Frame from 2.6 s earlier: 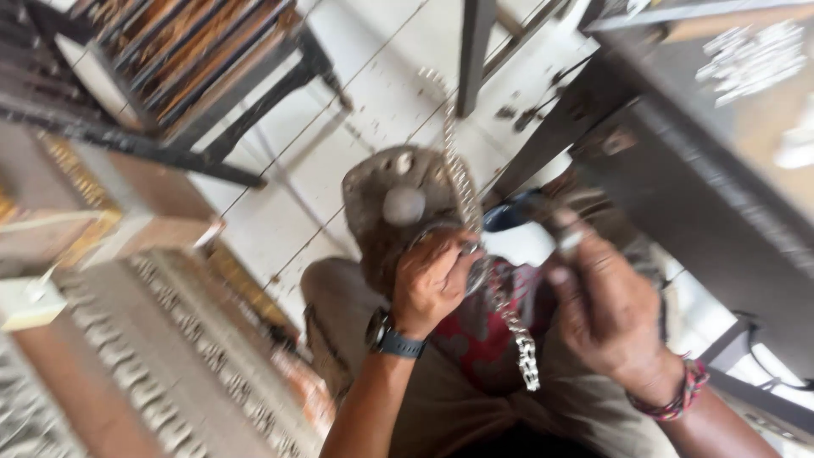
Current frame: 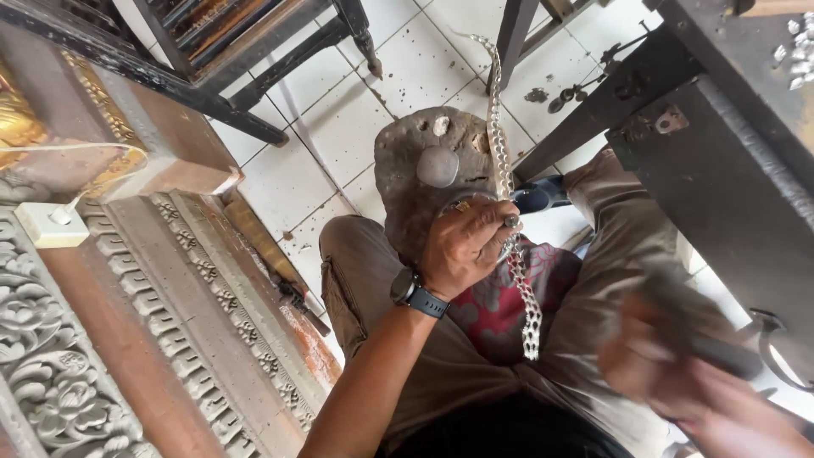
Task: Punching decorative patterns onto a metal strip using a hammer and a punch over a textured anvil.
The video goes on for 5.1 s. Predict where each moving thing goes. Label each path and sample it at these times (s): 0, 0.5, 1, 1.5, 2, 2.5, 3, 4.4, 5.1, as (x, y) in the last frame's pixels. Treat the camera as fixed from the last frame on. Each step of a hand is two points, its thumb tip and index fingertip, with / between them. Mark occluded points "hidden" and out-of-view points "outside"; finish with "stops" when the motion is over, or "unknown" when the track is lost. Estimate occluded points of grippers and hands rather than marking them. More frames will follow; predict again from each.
small hammer with wooden handle: (687, 333) (641, 232) (591, 233) (565, 212) (609, 223) (616, 235) (599, 243) stops
steel punch: (510, 223) (520, 219) (517, 221) (481, 208) (470, 220) (460, 230) (451, 239) (491, 225) (514, 234)
long perforated silver strip: (505, 197) (509, 194) (519, 204) (513, 210) (544, 205) (546, 214) (544, 211) (537, 194) (536, 199)
round textured metal anvil block: (476, 223) (476, 223) (476, 223) (476, 223) (484, 227) (473, 226) (456, 229) (474, 219) (475, 221)
left hand: (513, 226)/(514, 203) (518, 228)/(521, 204) (529, 220)/(530, 213) (492, 212)/(502, 207) (529, 260)/(496, 237) (520, 248)/(474, 240) (505, 250)/(454, 234) (481, 208)/(487, 215) (513, 213)/(500, 215)
right hand: (627, 294)/(644, 308) (604, 287)/(583, 255) (572, 247)/(574, 260) (518, 240)/(542, 245) (556, 250)/(583, 254) (558, 259)/(587, 269) (560, 259)/(585, 269) (552, 253)/(576, 261) (553, 255)/(576, 262)

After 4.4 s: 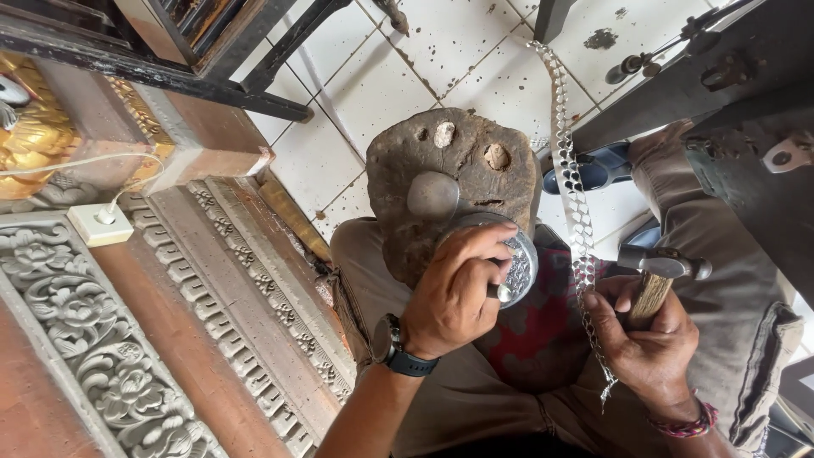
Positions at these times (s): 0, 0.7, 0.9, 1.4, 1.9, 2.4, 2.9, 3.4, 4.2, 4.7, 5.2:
small hammer with wooden handle: (655, 288) (652, 291) (651, 292) (652, 291) (676, 307) (687, 346) (645, 322) (697, 305) (724, 329) (723, 328) (714, 344)
steel punch: (500, 291) (530, 304) (547, 294) (542, 278) (440, 287) (483, 294) (446, 296) (371, 294) (398, 315) (433, 314) (447, 284)
long perforated silver strip: (577, 219) (575, 226) (574, 227) (575, 231) (589, 233) (574, 246) (516, 242) (565, 230) (612, 233) (599, 241) (588, 256)
round textured metal anvil block: (488, 260) (491, 260) (490, 264) (488, 263) (486, 260) (486, 260) (486, 260) (486, 260) (486, 260) (481, 267) (490, 242)
left hand: (489, 267)/(495, 279) (531, 275)/(514, 275) (543, 269)/(532, 271) (528, 256)/(535, 257) (486, 264)/(462, 291) (560, 317)/(497, 326) (515, 310)/(490, 308) (411, 278)/(401, 267) (439, 321)/(403, 307) (497, 335)/(438, 308) (533, 300)/(441, 278)
right hand: (592, 297)/(624, 314) (593, 300)/(623, 316) (592, 302)/(624, 319) (593, 302)/(625, 320) (602, 316)/(639, 335) (585, 356)/(631, 377) (556, 339)/(596, 362) (586, 313)/(631, 341) (614, 318)/(663, 354) (620, 330)/(659, 360) (610, 345)/(653, 375)

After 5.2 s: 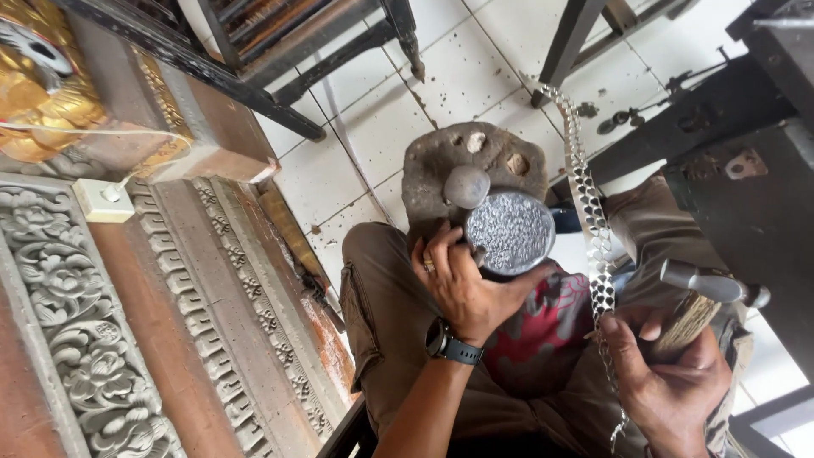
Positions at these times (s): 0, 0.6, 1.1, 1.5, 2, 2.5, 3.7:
small hammer with wooden handle: (696, 310) (602, 287) (591, 283) stops
steel punch: (478, 256) (442, 271) (447, 247) (476, 248) (505, 254) (513, 255) (517, 263)
long perforated silver strip: (596, 242) (529, 235) (525, 239) stops
left hand: (552, 271)/(473, 251) (455, 273)/(456, 271) (440, 237)/(463, 230) (459, 237)/(478, 231) (522, 261)/(520, 242) (523, 262)/(524, 245) (535, 269)/(531, 255)
right hand: (612, 317)/(648, 339) (547, 300)/(577, 313) (540, 299)/(568, 312) stops

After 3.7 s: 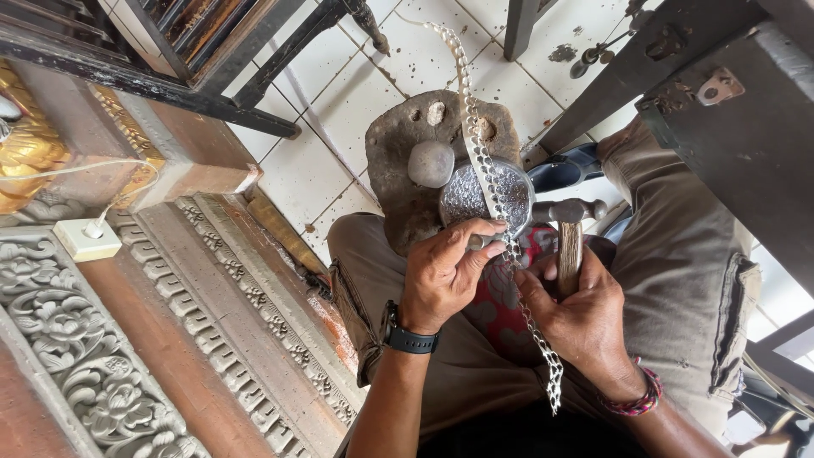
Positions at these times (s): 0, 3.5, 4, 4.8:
small hammer with wooden handle: (570, 244) (536, 251) (795, 387) (587, 236)
steel punch: (485, 240) (489, 255) stops
long perforated silver strip: (497, 214) (480, 234) (483, 231) (489, 229)
right hand: (524, 274)/(552, 281) (584, 302)/(567, 265) (671, 381)/(653, 384) (535, 259)/(551, 276)

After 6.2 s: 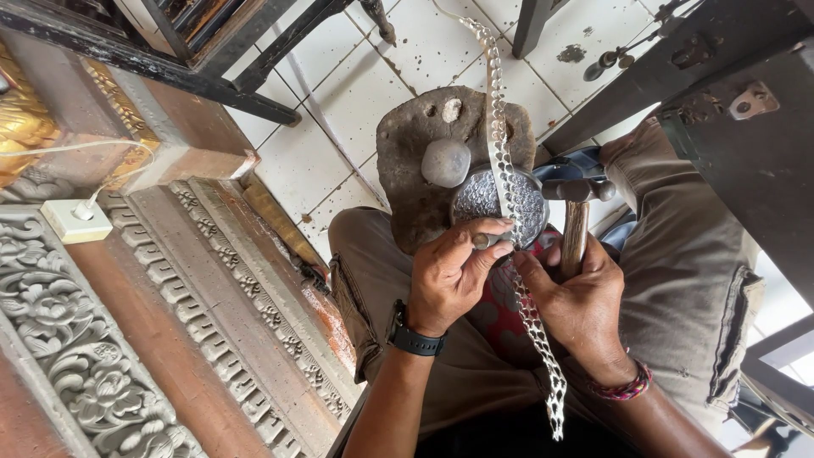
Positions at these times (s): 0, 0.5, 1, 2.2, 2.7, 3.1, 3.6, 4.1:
small hammer with wooden handle: (575, 224) (576, 224) (641, 228) hidden hidden hidden (590, 257) (589, 229)
steel punch: (490, 239) (495, 239) (497, 242) (497, 251) (497, 253) (508, 249) (510, 255) (504, 246)
long perforated silver strip: (511, 219) (510, 217) (506, 218) (490, 224) (491, 223) (495, 222) (496, 228) (508, 218)
left hand: (514, 245)/(508, 229) (517, 243)/(511, 230) (515, 248)/(508, 238) (504, 257)/(502, 248) (506, 260)/(499, 242) (513, 258)/(506, 236) (515, 260)/(510, 250) (519, 252)/(514, 232)
right hand: (519, 257)/(548, 264) (518, 255)/(546, 264) (626, 268)/(618, 271) (610, 311)/(583, 277) (671, 343)/(659, 324) (765, 340)/(752, 316) (607, 311)/(614, 263) (532, 253)/(563, 267)

